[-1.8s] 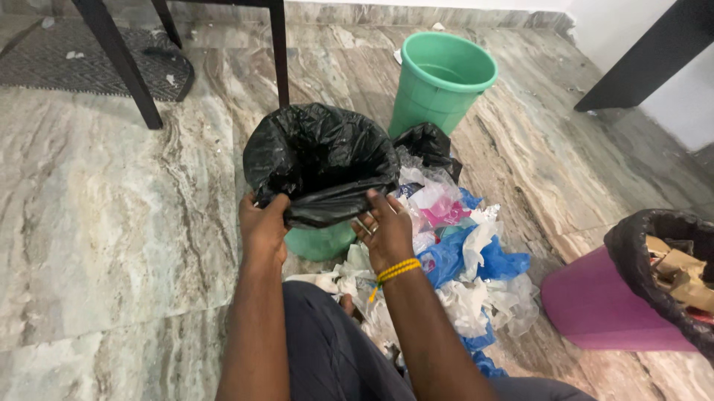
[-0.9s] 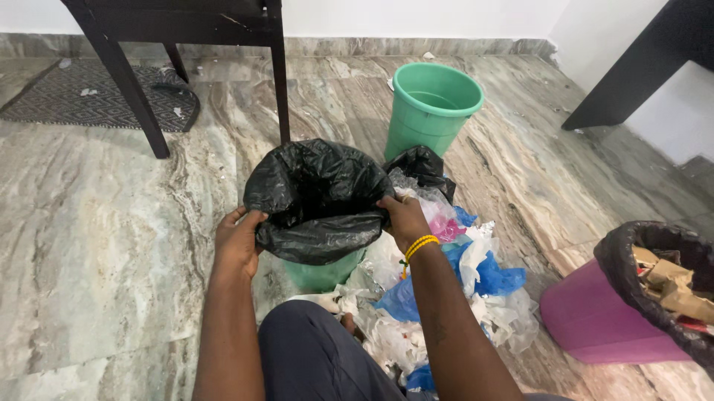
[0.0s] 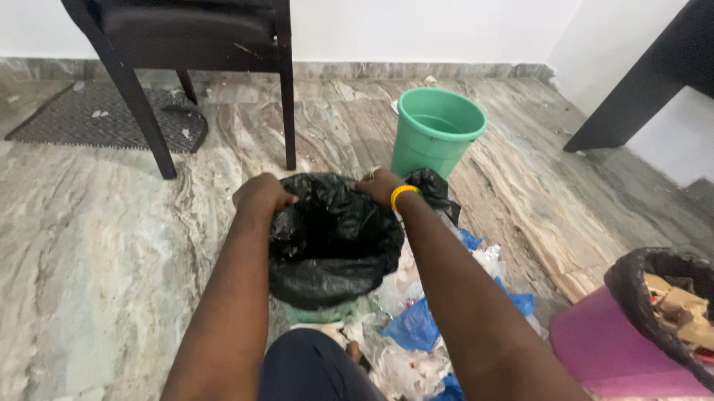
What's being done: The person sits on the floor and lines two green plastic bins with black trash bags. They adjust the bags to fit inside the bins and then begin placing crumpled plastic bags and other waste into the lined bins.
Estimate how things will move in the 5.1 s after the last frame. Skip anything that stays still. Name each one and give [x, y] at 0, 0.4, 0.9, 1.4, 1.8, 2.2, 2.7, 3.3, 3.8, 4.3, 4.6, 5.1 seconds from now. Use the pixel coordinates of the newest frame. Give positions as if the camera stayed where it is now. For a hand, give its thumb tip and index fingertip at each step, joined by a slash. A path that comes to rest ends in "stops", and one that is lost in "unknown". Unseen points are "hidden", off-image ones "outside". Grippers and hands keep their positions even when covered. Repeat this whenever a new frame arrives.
green plastic bin: [329, 267] [327, 258] [326, 256] [332, 255] [341, 256] [363, 268] [359, 271] [362, 268] [370, 276] [368, 271] [374, 274] [376, 279]
black trash bag: [332, 239] [328, 240] [326, 243] [332, 246] [344, 257] [369, 277] [364, 277] [367, 276] [374, 284] [371, 277] [378, 281] [380, 286]
left hand: [297, 201]/[271, 200] [290, 202]/[265, 198] [295, 211]/[275, 205] [310, 186]/[282, 190] [320, 189]/[291, 192] [350, 199]/[326, 196] [349, 201]/[324, 196] [346, 196]/[322, 196] [363, 205]/[340, 203] [358, 199]/[334, 196] [366, 201]/[345, 199] [367, 208]/[346, 207]
right hand: [351, 184]/[363, 186] [352, 186]/[363, 193] [353, 191]/[357, 194] [316, 240]/[319, 227] [319, 261]/[318, 251] [314, 270]/[313, 258] [331, 282]/[323, 273] [343, 276]/[335, 272] [322, 247]/[311, 233] [333, 305]/[319, 295] [325, 303]/[311, 295] [329, 252]/[320, 239]

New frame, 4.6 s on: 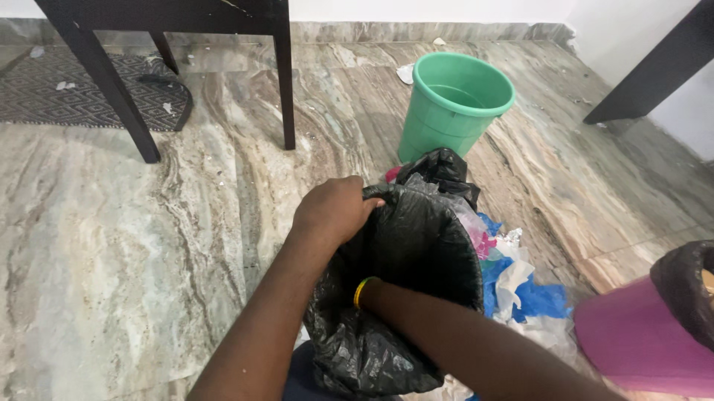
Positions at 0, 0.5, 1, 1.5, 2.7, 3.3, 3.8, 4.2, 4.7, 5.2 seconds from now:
green plastic bin: [393, 290] [395, 294] [387, 285] [380, 284] [302, 242] [312, 249] stops
black trash bag: [393, 287] [395, 292] [385, 285] [377, 281] [301, 214] [305, 222] [305, 219] [301, 220] [304, 212] [314, 203]
left hand: [381, 202]/[354, 198] [382, 210]/[356, 207] [374, 200]/[343, 200] [357, 199]/[329, 196] [203, 151]/[220, 171] [253, 234]/[235, 225] [262, 239]/[236, 228] [270, 273]/[270, 259] [275, 261]/[260, 263] [294, 248]/[269, 244]
right hand: [331, 308]/[314, 298] [333, 251]/[322, 236] [346, 276]/[335, 265] [336, 287]/[328, 275] [398, 189]/[386, 190] [382, 232]/[381, 227] [375, 244]/[376, 228] [363, 247]/[365, 242] [358, 256]/[368, 255] [367, 251]/[369, 253]

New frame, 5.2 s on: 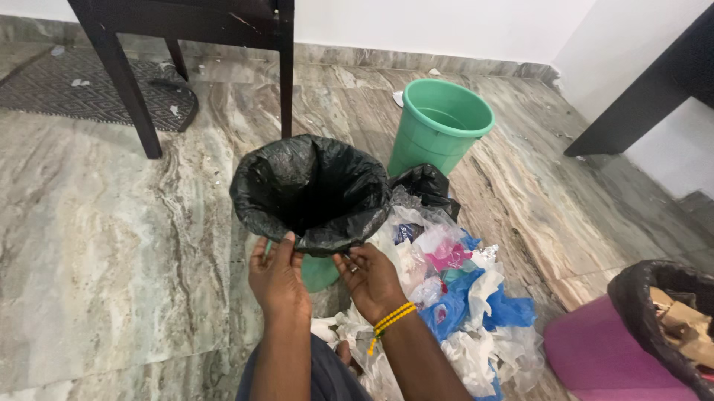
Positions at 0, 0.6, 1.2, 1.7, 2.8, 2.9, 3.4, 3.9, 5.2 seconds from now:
green plastic bin: [312, 228] [313, 230] [313, 213] [311, 221] [321, 236] [319, 234] [286, 248] [262, 224] [262, 224]
black trash bag: [311, 194] [311, 197] [312, 203] [311, 213] [320, 231] [318, 229] [285, 221] [258, 203] [258, 203]
left hand: [289, 237]/[267, 234] [291, 242]/[265, 239] [275, 243]/[263, 238] [267, 250]/[257, 243] [260, 250]/[256, 236] [262, 248]/[257, 232] [227, 237]/[188, 228] [201, 234]/[169, 216] [596, 286]/[587, 275]
right hand: [355, 247]/[357, 249] [359, 240]/[368, 238] [381, 238]/[379, 239] [384, 252]/[388, 243] [408, 228]/[400, 234] [397, 227]/[391, 235] [372, 214]/[362, 223] [387, 211]/[406, 191] outside/[644, 398]

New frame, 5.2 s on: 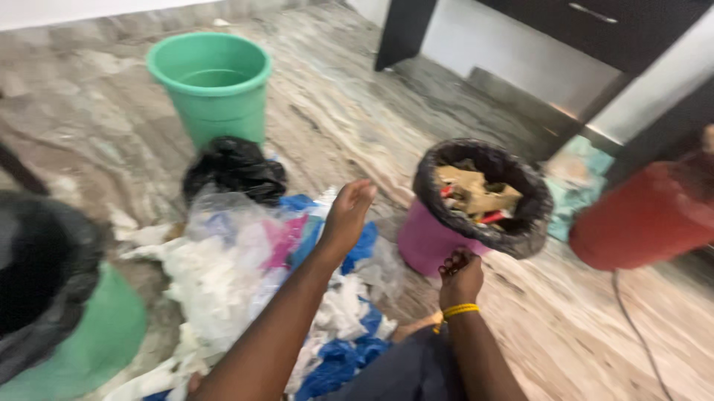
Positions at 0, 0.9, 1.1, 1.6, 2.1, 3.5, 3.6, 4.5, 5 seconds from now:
green plastic bin: [215, 89] [215, 89] [215, 89] [215, 89] [215, 89] [210, 82] [212, 82] [334, 127] [338, 173]
lined pink bin with cardboard scraps: [469, 212] [463, 206] [465, 206] [476, 195] stops
left hand: [375, 189]/[372, 181] [446, 200]/[415, 175] [449, 201]/[415, 178] [419, 210]/[402, 178] [312, 282]/[307, 269] [202, 81]/[197, 91] [201, 84]/[200, 89] [285, 146]/[292, 151] [292, 155]/[275, 173]
right hand: [472, 251]/[460, 250] [516, 218]/[540, 201] [517, 220]/[543, 200] [533, 205]/[550, 183] [337, 267]/[352, 241] [303, 155]/[296, 153] [310, 152]/[302, 150] [366, 156]/[406, 125] [375, 170]/[404, 151]

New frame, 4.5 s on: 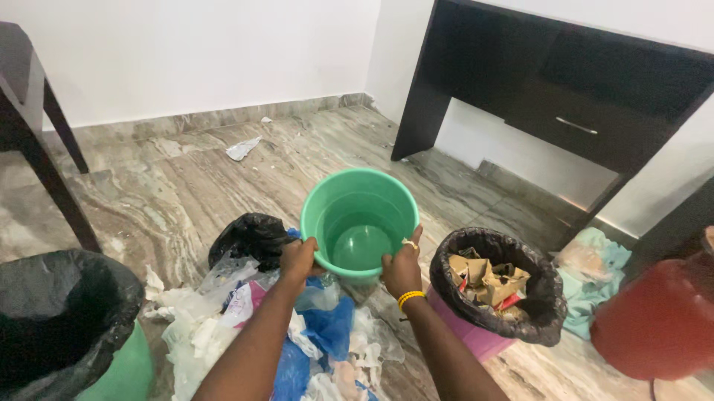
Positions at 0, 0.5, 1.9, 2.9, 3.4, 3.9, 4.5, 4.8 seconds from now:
green plastic bin: [359, 225] [361, 268] [370, 273] stops
black trash bag: [251, 239] [251, 239] [255, 247] [276, 238] [263, 216] [291, 260] [283, 256] [286, 231]
left hand: [315, 243]/[321, 247] [321, 252]/[304, 266] [244, 264]/[236, 270] [268, 274]/[265, 263] [211, 239]/[204, 235] [243, 323]/[238, 317] [257, 255]/[281, 255] [220, 243]/[244, 242]
right hand: [387, 257]/[424, 231] [395, 269]/[422, 253] [268, 276]/[266, 275] [280, 243]/[281, 238] [324, 218]/[321, 209] [329, 209]/[314, 215] [347, 188]/[318, 181] [406, 197]/[397, 196]

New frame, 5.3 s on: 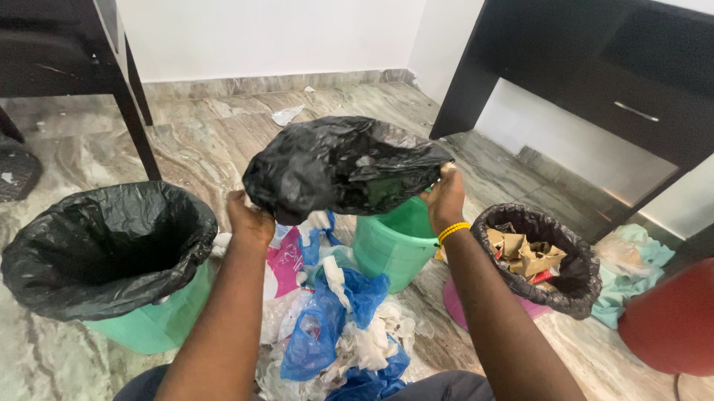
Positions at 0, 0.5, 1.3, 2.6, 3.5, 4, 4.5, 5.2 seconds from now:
black trash bag: [340, 167] [357, 194] [347, 221] [410, 148] [426, 169] [432, 193] [423, 202] [425, 200]
left hand: [240, 189]/[255, 180] [329, 178]/[307, 168] [288, 174]/[287, 185] [356, 95]/[383, 110] [374, 129]/[382, 130] [378, 175]/[375, 161] [425, 230]/[411, 214] [386, 223]/[388, 206]
right hand: [446, 169]/[434, 159] [400, 183]/[399, 170] [392, 211]/[394, 189] [462, 106]/[447, 100] [501, 151]/[498, 147] [490, 179]/[490, 176] [438, 209]/[442, 195] [444, 193]/[447, 213]

